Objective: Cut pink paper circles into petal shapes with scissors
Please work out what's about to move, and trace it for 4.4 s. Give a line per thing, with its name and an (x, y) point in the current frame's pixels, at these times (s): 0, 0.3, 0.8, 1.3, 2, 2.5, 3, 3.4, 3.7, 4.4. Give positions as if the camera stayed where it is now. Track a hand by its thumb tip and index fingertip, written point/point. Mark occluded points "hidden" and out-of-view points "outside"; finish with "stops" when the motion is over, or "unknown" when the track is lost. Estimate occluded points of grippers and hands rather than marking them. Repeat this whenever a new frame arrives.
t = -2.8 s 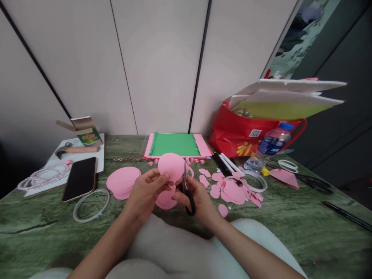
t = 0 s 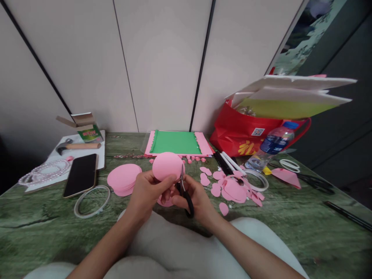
left hand: (177, 176)/(173, 189) (177, 176)/(171, 189) (174, 174)/(170, 185) (176, 176)/(171, 190) (177, 177)/(171, 187) (176, 176)/(170, 185) (177, 177)/(173, 189) (179, 179)/(173, 190) (178, 177)/(173, 186) (176, 174)/(174, 182)

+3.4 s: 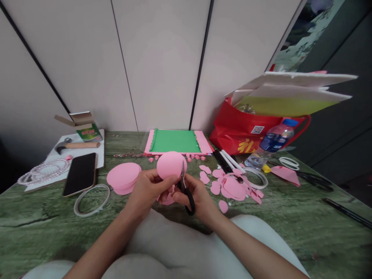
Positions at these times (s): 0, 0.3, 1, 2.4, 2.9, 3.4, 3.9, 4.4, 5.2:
left hand: (178, 177)/(173, 188) (177, 175)/(172, 184) (175, 172)/(173, 180) (173, 172)/(169, 181) (170, 168)/(167, 176) (177, 176)/(171, 188) (177, 176)/(171, 185) stops

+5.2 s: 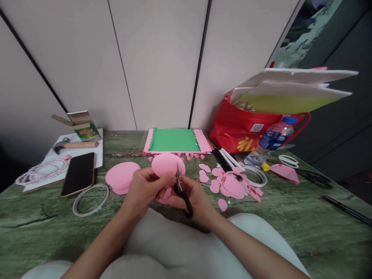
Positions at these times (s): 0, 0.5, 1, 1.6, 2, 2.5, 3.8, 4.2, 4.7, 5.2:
right hand: (166, 205)/(173, 190) (168, 201)/(172, 188) (167, 202)/(173, 189) (169, 196)/(174, 191) (166, 201)/(173, 191) (168, 200)/(173, 186) (167, 200)/(173, 193) (167, 203)/(173, 186) (168, 201)/(176, 188) (170, 196)/(176, 189)

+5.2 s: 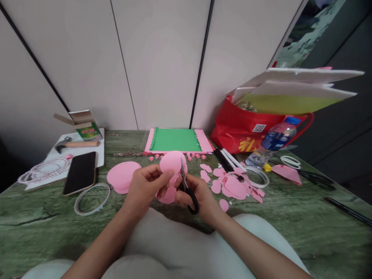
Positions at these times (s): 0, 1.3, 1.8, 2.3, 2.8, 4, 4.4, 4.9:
left hand: (174, 172)/(169, 182) (176, 173)/(170, 186) (171, 169)/(167, 180) (175, 172)/(173, 186) (176, 175)/(170, 192) (173, 173)/(169, 187) (170, 170)/(169, 183) (173, 171)/(171, 188)
right hand: (172, 196)/(178, 189) (170, 200)/(177, 190) (171, 200)/(177, 191) (168, 202)/(176, 195) (169, 204)/(175, 189) (170, 203)/(177, 194) (170, 201)/(177, 195) (169, 202)/(177, 197)

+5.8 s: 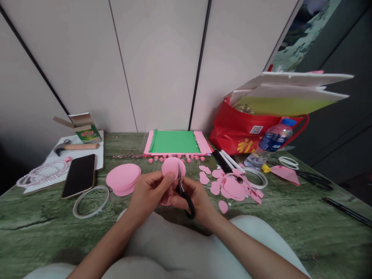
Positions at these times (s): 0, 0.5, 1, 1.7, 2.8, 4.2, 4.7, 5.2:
black-handled scissors: (182, 191) (183, 192) (182, 192) (182, 190) (188, 177) (196, 168) (198, 167) (200, 165)
pink paper circle: (173, 168) (172, 167) (170, 166) (169, 168) (157, 164) (191, 166) hidden hidden
left hand: (175, 176)/(170, 195) (173, 175)/(169, 192) (168, 171)/(166, 189) (169, 173)/(162, 189) (161, 167)/(160, 176) (156, 172)/(155, 170) (139, 174)/(135, 177) (134, 169)/(130, 170)
right hand: (170, 201)/(173, 193) (169, 202)/(175, 195) (169, 202)/(175, 196) (168, 197)/(175, 194) (178, 181)/(183, 175) (192, 169)/(193, 163) unknown

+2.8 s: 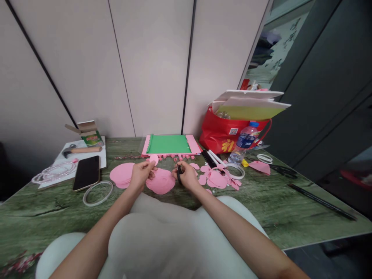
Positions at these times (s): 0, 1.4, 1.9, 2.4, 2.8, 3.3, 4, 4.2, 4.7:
black-handled scissors: (178, 170) (186, 163) (188, 162) (190, 161) (184, 163) (178, 163) (169, 173) stops
pink paper circle: (153, 160) (181, 161) hidden hidden hidden hidden hidden hidden hidden
pink paper circle: (123, 174) (123, 174) (124, 172) (126, 172) (152, 147) (165, 156) (153, 154) (156, 156) (156, 157)
left hand: (157, 162)/(156, 169) (153, 167)/(152, 166) (139, 170)/(136, 173) (134, 166)/(131, 168) (147, 152)/(145, 153) (166, 162)/(166, 167) (159, 158)/(158, 161) (162, 161)/(161, 165) (163, 162)/(162, 169)
right hand: (171, 173)/(175, 168) (182, 163)/(183, 159) unknown

